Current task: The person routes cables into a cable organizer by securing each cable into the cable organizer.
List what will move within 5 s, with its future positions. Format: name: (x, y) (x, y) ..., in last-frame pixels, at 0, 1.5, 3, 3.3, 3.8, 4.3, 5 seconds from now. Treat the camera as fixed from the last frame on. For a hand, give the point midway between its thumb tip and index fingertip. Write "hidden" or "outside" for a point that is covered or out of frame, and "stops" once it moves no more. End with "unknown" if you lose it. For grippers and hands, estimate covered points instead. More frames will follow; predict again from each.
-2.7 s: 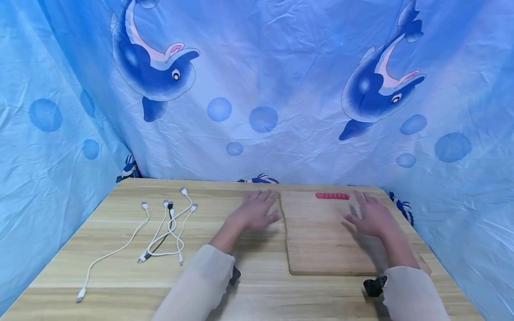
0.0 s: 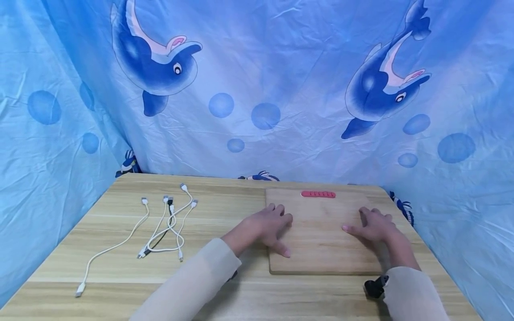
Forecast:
wooden board with red cable organizer: (331, 229) (291, 228) (269, 234) (267, 237) (263, 242) stops
left hand: (287, 242) (244, 241) (217, 248) (215, 251) (210, 257) (208, 257) (193, 214)
right hand: (352, 220) (320, 228) (301, 238) (300, 240) (298, 244) stops

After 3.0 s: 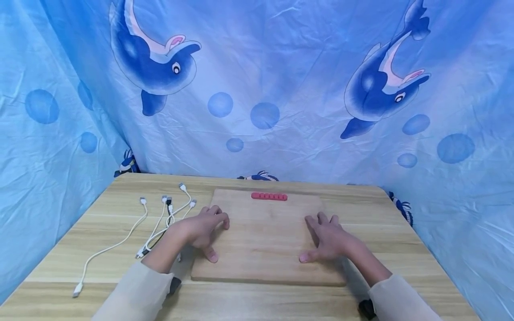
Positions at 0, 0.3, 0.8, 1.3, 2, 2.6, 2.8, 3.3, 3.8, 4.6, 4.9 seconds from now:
wooden board with red cable organizer: (268, 235) (266, 237) (262, 242) stops
short white USB cable: (186, 216) (186, 216) (186, 216) (186, 216) (186, 216) (186, 216) (180, 235) (186, 231) (184, 230) (186, 230) (193, 222)
left hand: (216, 248) (213, 252) (209, 258) (206, 257) (192, 214) (191, 204) (190, 205) (192, 205) (190, 204) (197, 192) (204, 188)

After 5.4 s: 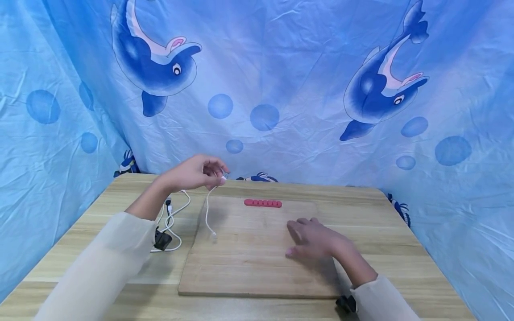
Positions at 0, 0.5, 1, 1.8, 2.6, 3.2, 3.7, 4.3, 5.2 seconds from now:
short white USB cable: (208, 205) (233, 203) (257, 201) (277, 206) (283, 221) (278, 223) stops
left hand: (221, 179) (243, 177) (257, 172) (272, 174) (277, 191) (275, 196) stops
right hand: (283, 238) (252, 222) (250, 215) (271, 219) (280, 232) (277, 236) stops

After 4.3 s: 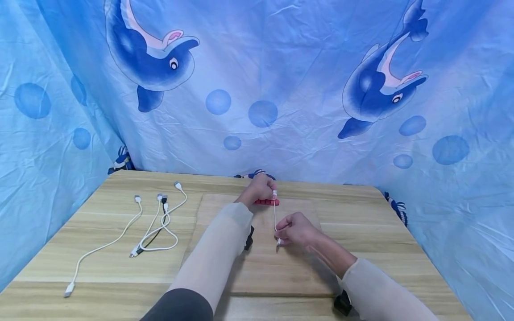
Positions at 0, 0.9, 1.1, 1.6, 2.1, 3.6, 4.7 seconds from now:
left hand: (271, 195) (271, 195) (263, 190) (228, 185) (187, 184) (126, 197) (134, 195)

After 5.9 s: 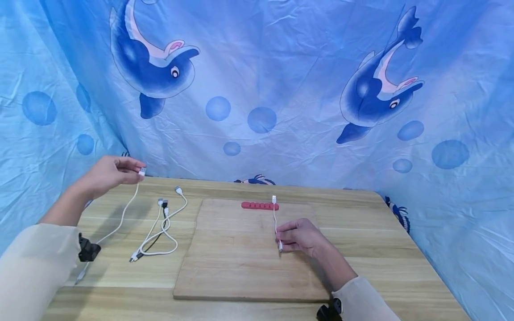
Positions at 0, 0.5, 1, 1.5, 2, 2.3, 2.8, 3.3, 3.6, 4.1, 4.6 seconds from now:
long white USB cable: (120, 226) (132, 214) (159, 188) (188, 180) (213, 178) (229, 183) (246, 187) (252, 193) (256, 199) (262, 209) (267, 219)
left hand: (138, 172) (149, 160) (167, 142) (196, 135) (225, 136) (240, 139) (259, 146) (259, 145) (253, 145) (248, 155) (255, 169)
right hand: (273, 236) (273, 237) (272, 236) (273, 235) (268, 225) (255, 220) (240, 205) (240, 204) (245, 207) (252, 213) (259, 223)

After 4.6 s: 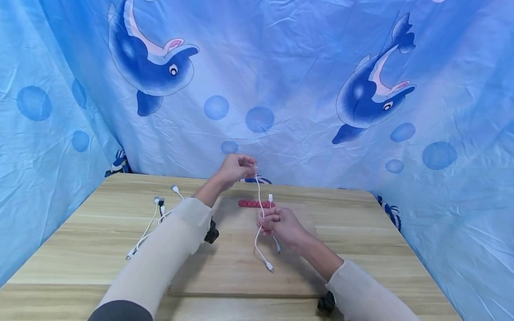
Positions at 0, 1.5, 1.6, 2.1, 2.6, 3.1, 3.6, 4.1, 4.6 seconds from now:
long white USB cable: (263, 217) (270, 238) stops
left hand: (252, 168) (262, 195) (263, 195) (261, 195) (261, 196) (262, 196) (263, 196) (260, 195) (244, 190)
right hand: (255, 220) (265, 240) (265, 240) (267, 240) (265, 241) (266, 242) (265, 241) stops

